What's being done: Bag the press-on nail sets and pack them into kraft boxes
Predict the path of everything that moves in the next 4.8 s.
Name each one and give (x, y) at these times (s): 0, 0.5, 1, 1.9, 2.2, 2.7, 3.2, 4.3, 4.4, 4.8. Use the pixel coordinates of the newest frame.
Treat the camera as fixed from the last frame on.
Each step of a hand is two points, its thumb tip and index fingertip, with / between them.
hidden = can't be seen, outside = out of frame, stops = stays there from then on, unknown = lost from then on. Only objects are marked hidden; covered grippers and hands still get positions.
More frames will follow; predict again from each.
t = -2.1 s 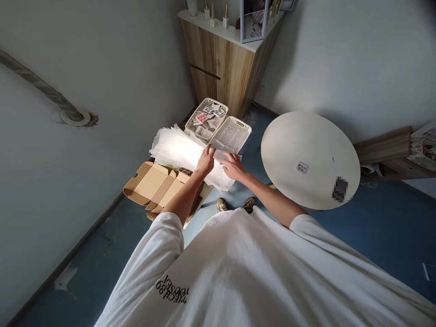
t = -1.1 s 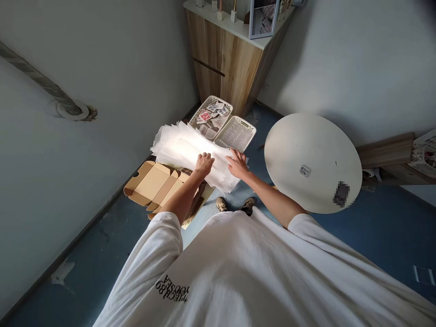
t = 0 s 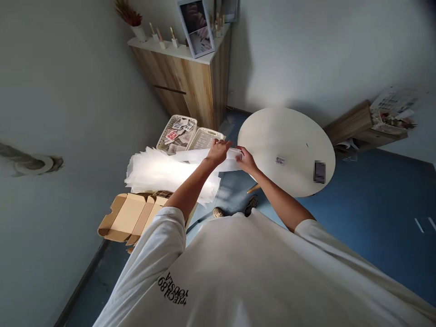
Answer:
white foam wrapping sheet: (208, 159) (255, 149) (272, 143) (269, 142) (269, 141) (262, 136) (263, 135) (275, 146) stops
left hand: (224, 150)/(232, 144) (263, 147)/(266, 141) (271, 163)/(272, 159) (263, 154)/(262, 148) (270, 159)/(270, 153) (262, 152)/(263, 146) (263, 162)/(268, 155) (270, 161)/(273, 155) (273, 161)/(276, 152) (274, 161)/(274, 153)
right hand: (237, 158)/(235, 147) (279, 155)/(278, 150) (288, 160)/(287, 155) (288, 160)/(287, 156) (288, 162)/(287, 159) (283, 165)/(283, 157) (286, 167)/(290, 159) (284, 167)/(280, 164) (284, 170)/(281, 166) (283, 172)/(280, 169)

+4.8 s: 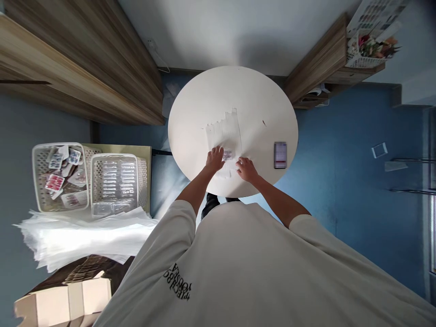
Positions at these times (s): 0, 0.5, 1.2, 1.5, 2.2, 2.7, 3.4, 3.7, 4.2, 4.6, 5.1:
white foam wrapping sheet: (223, 139) (224, 140) (223, 143) (223, 140) (224, 136) (223, 135) (223, 143) (227, 146) stops
left hand: (225, 161)/(224, 148) (220, 158)/(222, 148) (203, 165)/(212, 156) (201, 157)/(207, 146) (221, 164)/(227, 156) (223, 161)/(227, 153) (223, 164)/(226, 158) (221, 159)/(223, 153) (213, 156)/(214, 144) (228, 164)/(235, 152) (229, 158)/(233, 146)
right hand: (239, 170)/(235, 167) (238, 169)/(235, 167) (237, 162)/(235, 162) (237, 156)/(234, 156) (236, 153)/(234, 152) (234, 164)/(228, 159) (233, 160)/(228, 159) (232, 157)/(228, 155) (234, 151)/(236, 146) (240, 155)/(245, 152) (239, 157)/(241, 156)

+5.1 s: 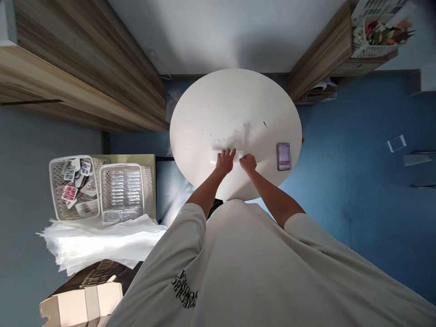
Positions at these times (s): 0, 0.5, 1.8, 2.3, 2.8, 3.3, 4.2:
left hand: (231, 162)/(234, 150) (221, 160)/(223, 144) (228, 162)/(227, 155) (224, 169)/(228, 156) (220, 172)/(228, 160) (222, 166)/(228, 156) (222, 166)/(220, 158)
right hand: (241, 160)/(243, 159) (231, 160)/(229, 156) (229, 161)/(225, 158) (237, 164)/(229, 157) (235, 167)/(227, 158) (235, 163)/(227, 158) (229, 158)/(228, 155)

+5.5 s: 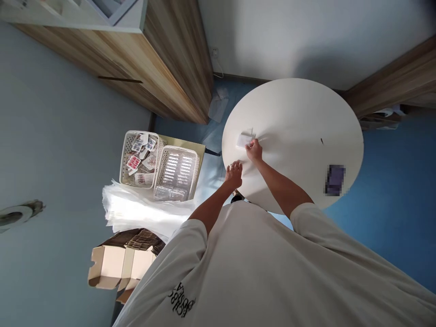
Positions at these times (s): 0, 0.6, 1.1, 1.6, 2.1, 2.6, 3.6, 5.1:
clear hinged plastic case: hidden hidden hidden hidden hidden hidden (165, 184) (280, 174)
left hand: (238, 179)/(243, 163) (239, 179)/(243, 164) (248, 199)/(251, 188) (231, 212)/(230, 197) (179, 216)/(181, 202) (161, 196)/(159, 187) (156, 185)/(156, 182) (273, 186)/(273, 182)
right hand: (247, 146)/(249, 143) (253, 150)/(252, 148) (266, 177)/(263, 176) (250, 193)/(248, 194) (214, 192)/(211, 193) (182, 187)/(180, 187) (169, 181)/(168, 175) (288, 174)/(285, 170)

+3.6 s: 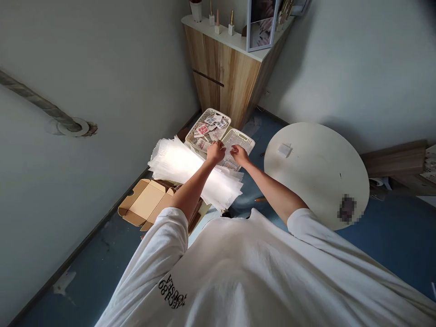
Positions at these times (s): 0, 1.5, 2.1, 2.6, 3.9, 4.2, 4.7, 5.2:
clear hinged plastic case: (228, 153) (304, 187) (307, 186) (307, 185) (308, 180) (306, 180) stops
left hand: (224, 149)/(224, 147) (298, 194)/(298, 192) (301, 188)/(302, 183) (300, 190)/(300, 185) (305, 177)/(302, 176) (304, 177)/(302, 176) (301, 182)/(299, 176) (296, 186)/(297, 181)
right hand: (231, 152)/(230, 148) (312, 189)/(309, 186) (311, 193)/(307, 190) (313, 192)/(308, 188) (315, 181)/(311, 187) (313, 183)/(307, 184) (315, 183)/(308, 181) (312, 184)/(312, 178)

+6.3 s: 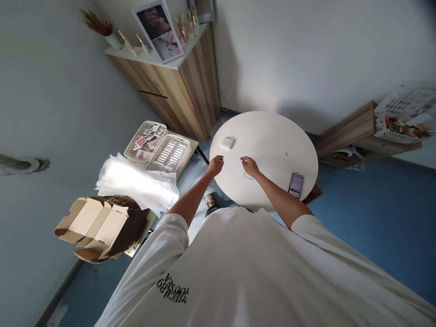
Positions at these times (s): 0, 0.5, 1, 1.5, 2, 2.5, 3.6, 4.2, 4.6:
red press-on nail set card: (141, 141) (141, 141) (141, 141) (140, 142) (143, 145) (174, 140) (252, 173) stops
left hand: (222, 163)/(224, 158) (187, 155)/(190, 151) (146, 150)/(148, 147) (139, 148)/(141, 142) (140, 148)/(144, 143) (165, 144)/(169, 141) (243, 175)/(246, 169) (244, 177)/(244, 171) (243, 170)/(245, 164)
right hand: (244, 162)/(239, 160) (203, 153)/(199, 152) (168, 151)/(165, 151) (160, 147)/(157, 148) (158, 147)/(156, 147) (176, 141)/(177, 138) (256, 175)/(256, 175) (253, 179)/(251, 177) (256, 173)/(257, 168)

